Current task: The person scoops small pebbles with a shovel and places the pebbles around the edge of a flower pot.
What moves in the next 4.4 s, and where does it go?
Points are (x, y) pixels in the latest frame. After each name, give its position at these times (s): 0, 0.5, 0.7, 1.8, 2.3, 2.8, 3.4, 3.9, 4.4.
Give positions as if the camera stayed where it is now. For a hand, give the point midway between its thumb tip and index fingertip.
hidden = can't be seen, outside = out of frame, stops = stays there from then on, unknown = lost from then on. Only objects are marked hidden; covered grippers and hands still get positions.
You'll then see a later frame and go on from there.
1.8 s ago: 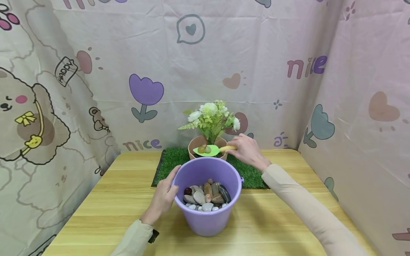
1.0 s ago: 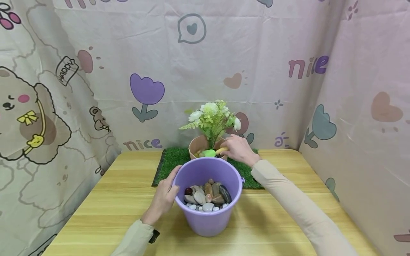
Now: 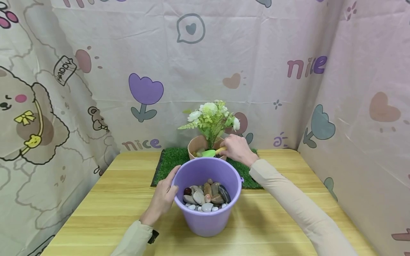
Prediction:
green toy shovel with orange handle: (213, 153) (214, 152) (214, 151) (214, 148) (214, 149) (216, 153) (215, 157) (215, 168) (216, 178)
right hand: (216, 153) (217, 151) (218, 151) (221, 151) (222, 154) (224, 159) (225, 162) (223, 171) (224, 181)

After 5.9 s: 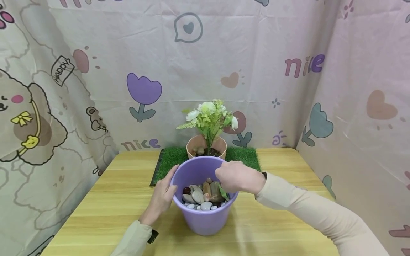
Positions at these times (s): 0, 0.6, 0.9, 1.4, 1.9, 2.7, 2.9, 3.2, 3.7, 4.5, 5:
green toy shovel with orange handle: (223, 191) (221, 182) (219, 179) (218, 176) (216, 172) (213, 168) (213, 169) (213, 168) (216, 167) (218, 163) (218, 157)
dark oblong stone: hidden (217, 180) (214, 176) (209, 173) (202, 170) (198, 166) (197, 166) (197, 165) (201, 165) (203, 161) (205, 154)
right hand: (222, 185) (224, 181) (226, 180) (226, 178) (225, 174) (222, 170) (222, 170) (223, 171) (226, 169) (229, 165) (229, 158)

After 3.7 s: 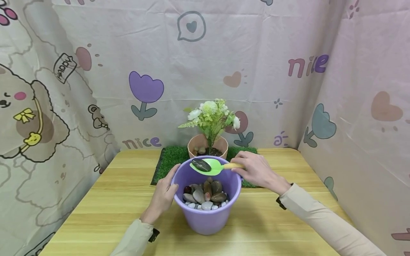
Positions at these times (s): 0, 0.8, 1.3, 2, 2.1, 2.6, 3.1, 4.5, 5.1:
green toy shovel with orange handle: (217, 167) (220, 163) (219, 157) (219, 149) (218, 149) (215, 152) (213, 152) (212, 150) (212, 146)
dark oblong stone: (202, 165) (205, 160) (206, 154) (206, 148) (206, 149) (202, 154) hidden hidden hidden
right hand: (227, 169) (231, 165) (231, 158) (227, 149) (226, 149) (220, 151) (220, 152) (220, 145) (224, 143)

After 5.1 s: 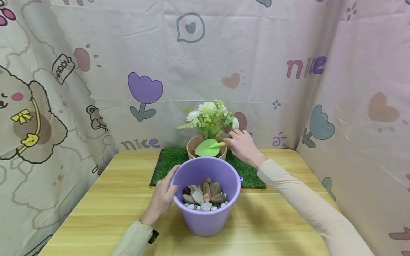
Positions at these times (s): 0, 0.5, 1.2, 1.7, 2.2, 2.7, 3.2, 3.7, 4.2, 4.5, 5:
green toy shovel with orange handle: (211, 146) (214, 144) (215, 160) (214, 173) (215, 178) (219, 191) (219, 194) (218, 183) (218, 182) (216, 182) (213, 180)
pair of small tan pebbles: hidden hidden hidden (207, 197) (207, 197) (207, 197) (206, 196) (203, 184) (203, 185) (202, 185) (200, 183)
right hand: (223, 144) (225, 148) (225, 166) (223, 176) (224, 180) (231, 186) (230, 189) (227, 180) (224, 178) (222, 178) (218, 177)

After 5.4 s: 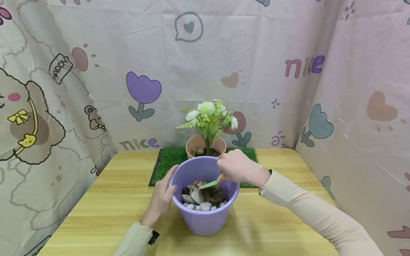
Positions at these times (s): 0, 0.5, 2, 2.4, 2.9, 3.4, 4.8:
green toy shovel with orange handle: (213, 183) (211, 185) (210, 177) (210, 177) (208, 177) (208, 176) (212, 168)
pair of small tan pebbles: (198, 183) (198, 183) (197, 177) (195, 176) (193, 176) (191, 174) (195, 167)
right hand: (220, 180) (217, 184) (215, 178) (215, 177) (214, 178) (214, 178) (219, 168)

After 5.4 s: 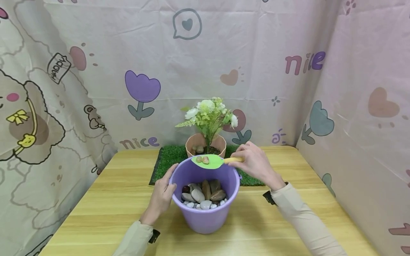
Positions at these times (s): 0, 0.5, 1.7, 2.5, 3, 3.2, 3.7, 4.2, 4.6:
green toy shovel with orange handle: (217, 161) (226, 149) (209, 146) (208, 146) (211, 149) (211, 152) (211, 160) (208, 180) (207, 185)
pair of small tan pebbles: (202, 160) (214, 147) hidden hidden hidden hidden hidden hidden hidden
right hand: (226, 163) (233, 151) (214, 149) (214, 151) (216, 156) (217, 158) (219, 166) (216, 178) (214, 181)

